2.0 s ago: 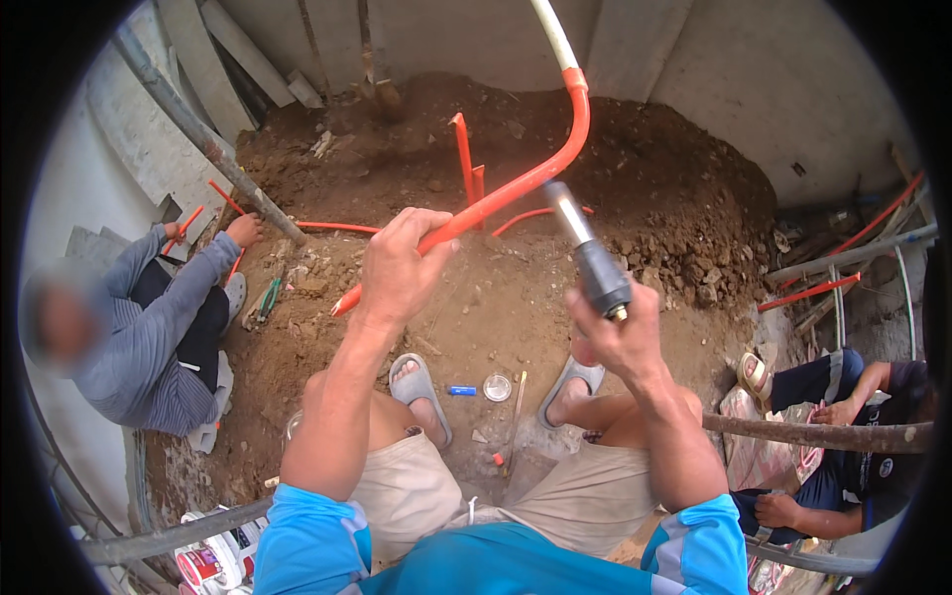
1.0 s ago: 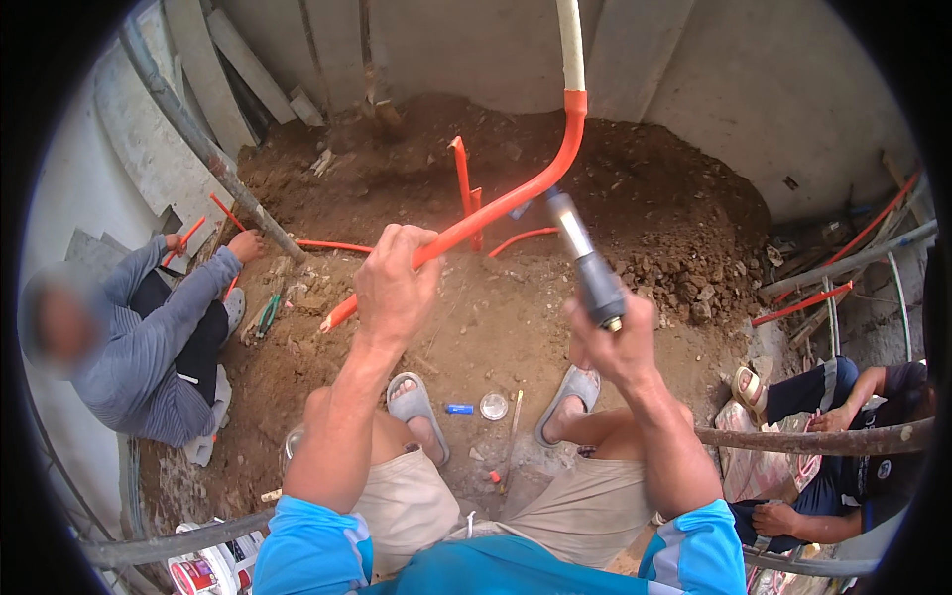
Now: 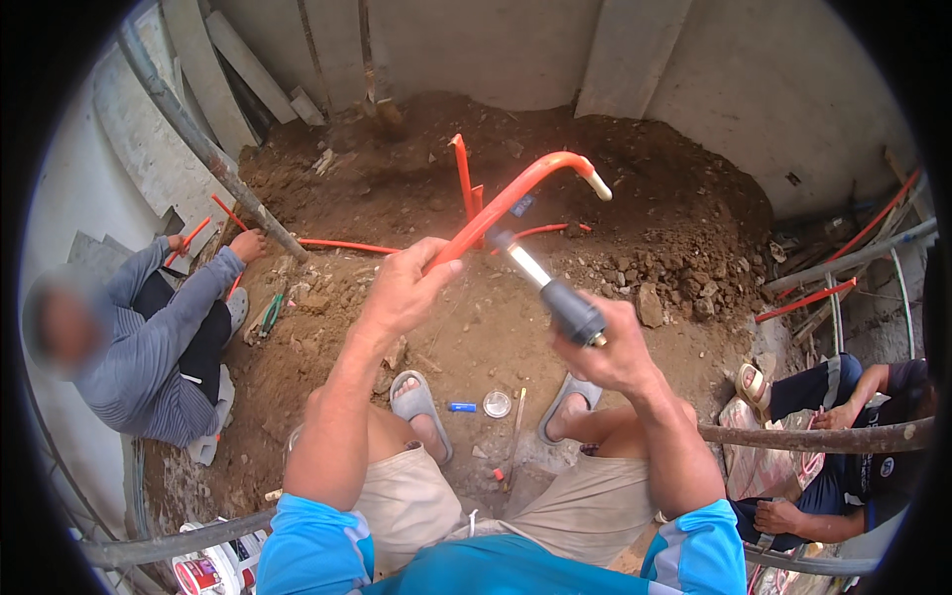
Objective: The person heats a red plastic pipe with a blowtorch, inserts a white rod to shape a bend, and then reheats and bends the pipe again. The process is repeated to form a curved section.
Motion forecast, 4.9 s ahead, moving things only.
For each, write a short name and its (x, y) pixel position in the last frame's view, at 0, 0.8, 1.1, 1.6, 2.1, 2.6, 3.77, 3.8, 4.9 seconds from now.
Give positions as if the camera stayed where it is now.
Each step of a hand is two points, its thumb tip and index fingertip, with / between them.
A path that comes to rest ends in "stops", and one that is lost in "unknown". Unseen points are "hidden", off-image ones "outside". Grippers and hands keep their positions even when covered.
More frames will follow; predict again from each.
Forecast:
red bent plastic pipe with white end: (509, 196) (499, 221) (502, 215) stops
blowtorch with red gas canister: (573, 314) (594, 284) (586, 287) (565, 315) (587, 293) (576, 308) (598, 295) (607, 288) (571, 312)
left hand: (456, 267)/(453, 254) (453, 285)/(446, 270) (452, 284)/(446, 270) (446, 283)/(440, 276) (451, 284)/(445, 273) (452, 279)/(455, 257) (441, 264)/(434, 244) (439, 264)/(433, 245) (449, 269)/(453, 271)
right hand: (556, 330)/(565, 316) (559, 313)/(571, 308) (554, 315)/(565, 311) (554, 326)/(564, 316) (559, 323)/(568, 311) (555, 335)/(559, 315) (567, 324)/(573, 299) (570, 322)/(576, 295) (558, 326)/(567, 321)

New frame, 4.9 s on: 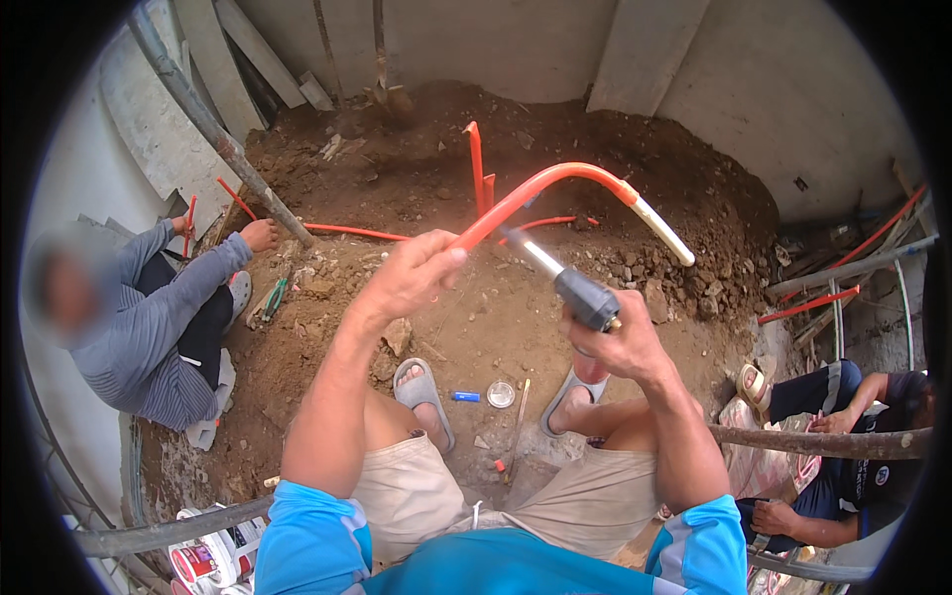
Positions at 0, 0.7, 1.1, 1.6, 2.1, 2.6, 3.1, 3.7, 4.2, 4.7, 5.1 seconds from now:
red bent plastic pipe with white end: (516, 198) (524, 202) (518, 186) (525, 188) (527, 192) (526, 189) (527, 196) (524, 194) (525, 198) (522, 190) (498, 171)
blowtorch with red gas canister: (586, 300) (569, 316) (600, 289) (574, 301) (595, 288) (610, 278) (574, 304) (572, 311) (598, 290) (604, 276) (658, 309)
left hand: (464, 253)/(466, 256) (468, 259)/(474, 244) (468, 245)/(466, 222) (460, 247)/(456, 223) (460, 246)/(455, 227) (451, 244)/(445, 226) (456, 251)/(449, 236) (468, 256)/(461, 240) (471, 260)/(466, 247) (471, 250)/(468, 243) (471, 271)/(469, 234)
right hand: (573, 314)/(582, 309) (559, 331)/(568, 318) (570, 317)/(575, 295) (565, 306)/(574, 292) (570, 300)/(581, 296) (576, 302)/(583, 293) (563, 312)/(575, 307) (565, 314)/(574, 307) (572, 307)/(583, 302) (573, 307)/(580, 291) (630, 303)/(645, 263)

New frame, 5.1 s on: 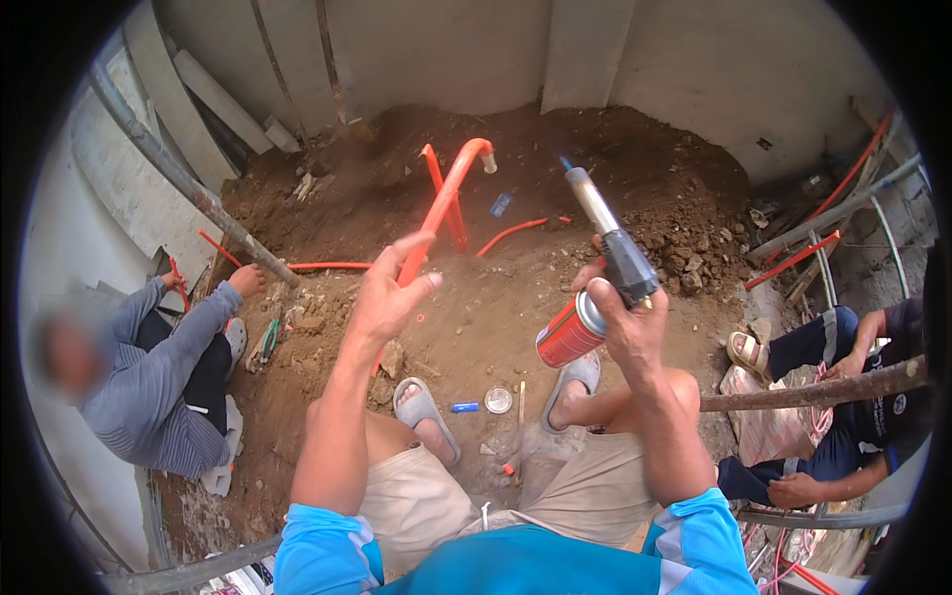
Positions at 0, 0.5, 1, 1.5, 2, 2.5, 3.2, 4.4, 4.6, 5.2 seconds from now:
red bent plastic pipe with white end: (451, 187) (527, 213) (474, 227) (470, 234) (479, 248) (384, 229) (397, 183) (461, 284) (468, 290) (472, 297)
blowtorch with red gas canister: (613, 286) (491, 272) (502, 273) (507, 281) (515, 291) (500, 340) (457, 352) stops
left hand: (440, 282)/(434, 250) (553, 358)/(545, 300) (525, 323)/(508, 271) (523, 318)/(504, 263) (508, 340)/(496, 280) (395, 289)/(377, 246) (377, 287)/(369, 238) (392, 343)/(415, 317) (407, 334)/(420, 326) (420, 339)/(425, 345)
right hand: (583, 284)/(594, 246) (456, 302)/(491, 242) (527, 301)/(544, 290) (542, 310)/(534, 327) (494, 307)/(520, 274) (498, 340)/(512, 327) (453, 364)/(463, 345) (533, 247)/(519, 270) (526, 263)/(519, 287) (526, 274)/(525, 302)

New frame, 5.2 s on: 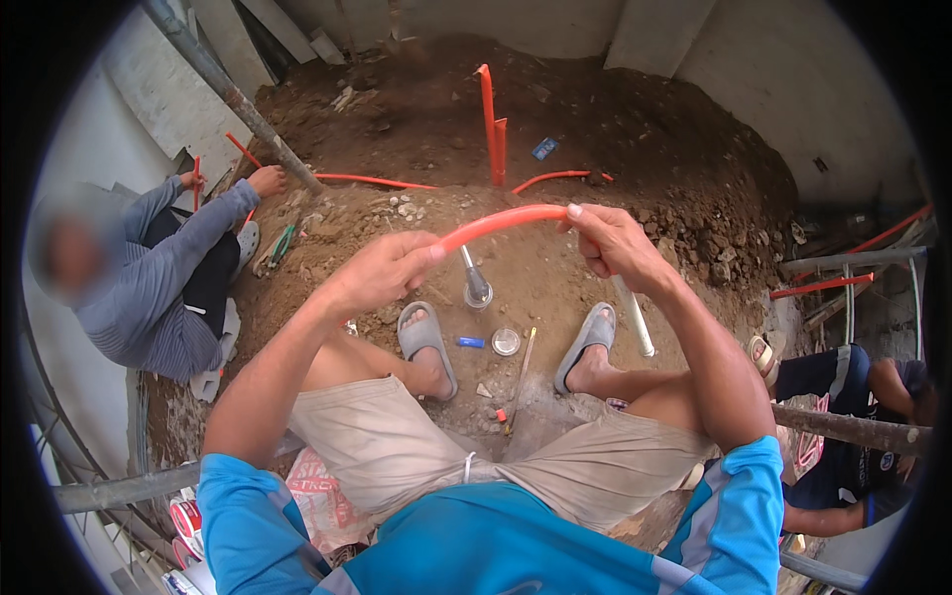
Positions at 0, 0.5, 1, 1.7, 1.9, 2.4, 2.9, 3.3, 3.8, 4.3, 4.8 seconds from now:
red bent plastic pipe with white end: (509, 219) (513, 236) (523, 237) (515, 235) (512, 235) (513, 232) (515, 233) (519, 229) (514, 228) (522, 227) (525, 224)
left hand: (443, 252)/(446, 262) (467, 247)/(462, 279) (496, 243)/(489, 274) (481, 230)/(479, 254) (473, 233)/(470, 255) (477, 233)/(467, 252) (482, 232)/(470, 252) (481, 228)/(472, 249) (479, 221)/(476, 246) (490, 232)/(488, 256) (490, 230)/(488, 255)

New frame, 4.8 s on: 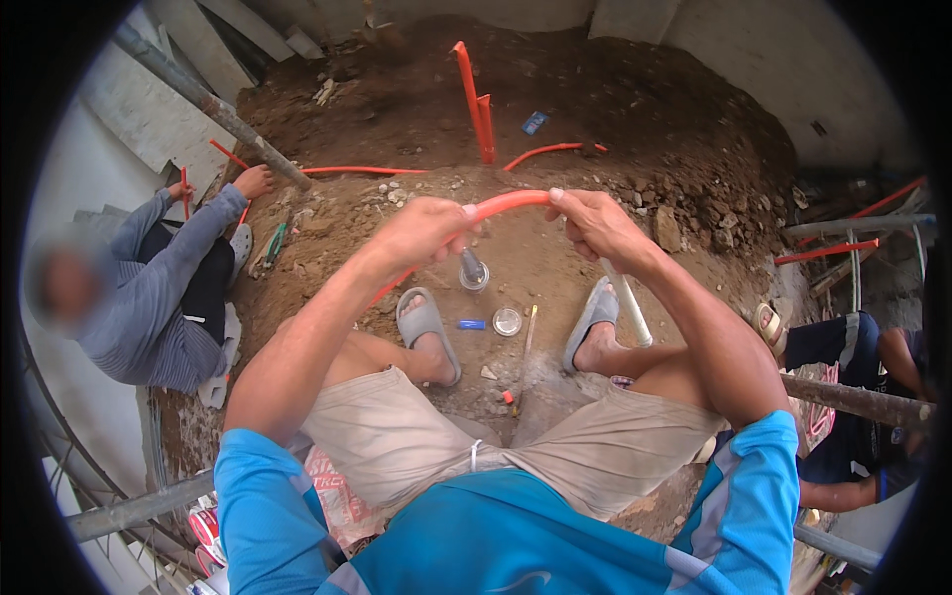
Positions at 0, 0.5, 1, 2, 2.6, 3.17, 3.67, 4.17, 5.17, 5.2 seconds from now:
left hand: (472, 210)/(473, 235) (469, 200)/(471, 235) (476, 204)/(473, 236) (470, 200)/(475, 231) (468, 199)/(461, 235) (463, 201)/(459, 230) (462, 188)/(468, 200) (466, 221)/(463, 198) (469, 194)/(463, 231) (469, 195)/(462, 233)

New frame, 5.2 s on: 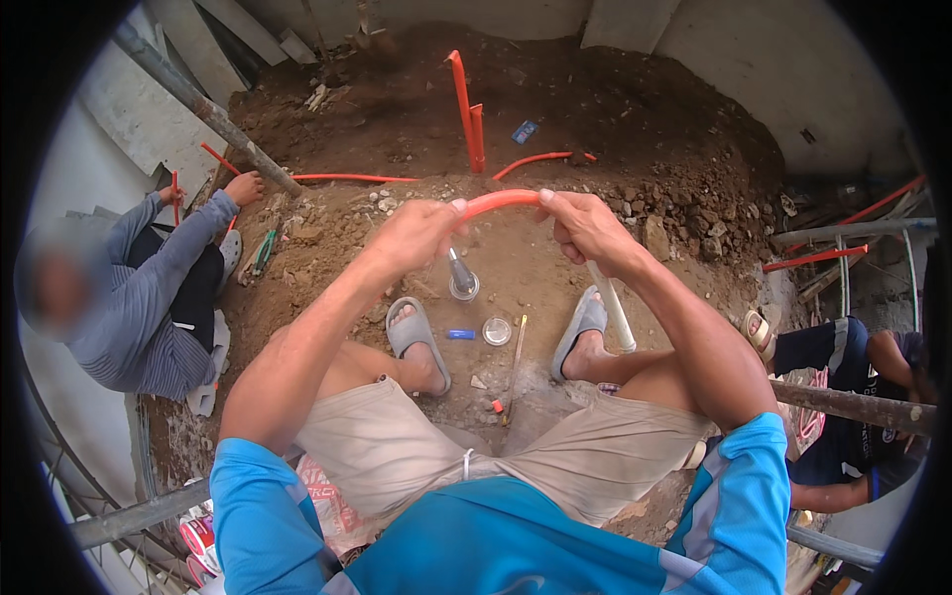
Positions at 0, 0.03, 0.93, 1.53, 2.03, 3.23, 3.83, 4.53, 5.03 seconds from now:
red bent plastic pipe with white end: (501, 198) (504, 201) (501, 191) (495, 169) (495, 173) (490, 188) (478, 186) (458, 181) (473, 131)
left hand: (464, 202)/(457, 239) (464, 203)/(456, 241) (472, 193)/(465, 229) (515, 131)/(498, 194) (475, 147)/(478, 176) (424, 210)/(415, 187) (427, 209)/(416, 188) (418, 206)/(414, 195) (371, 204)/(386, 222)
right hand: (546, 191)/(543, 224) (547, 192)/(543, 226) (547, 182)/(544, 215) (546, 158)/(541, 193) (558, 160)/(551, 194) (544, 192)/(557, 190) (530, 183)/(549, 184) (497, 162)/(530, 156) (565, 147)/(563, 141)

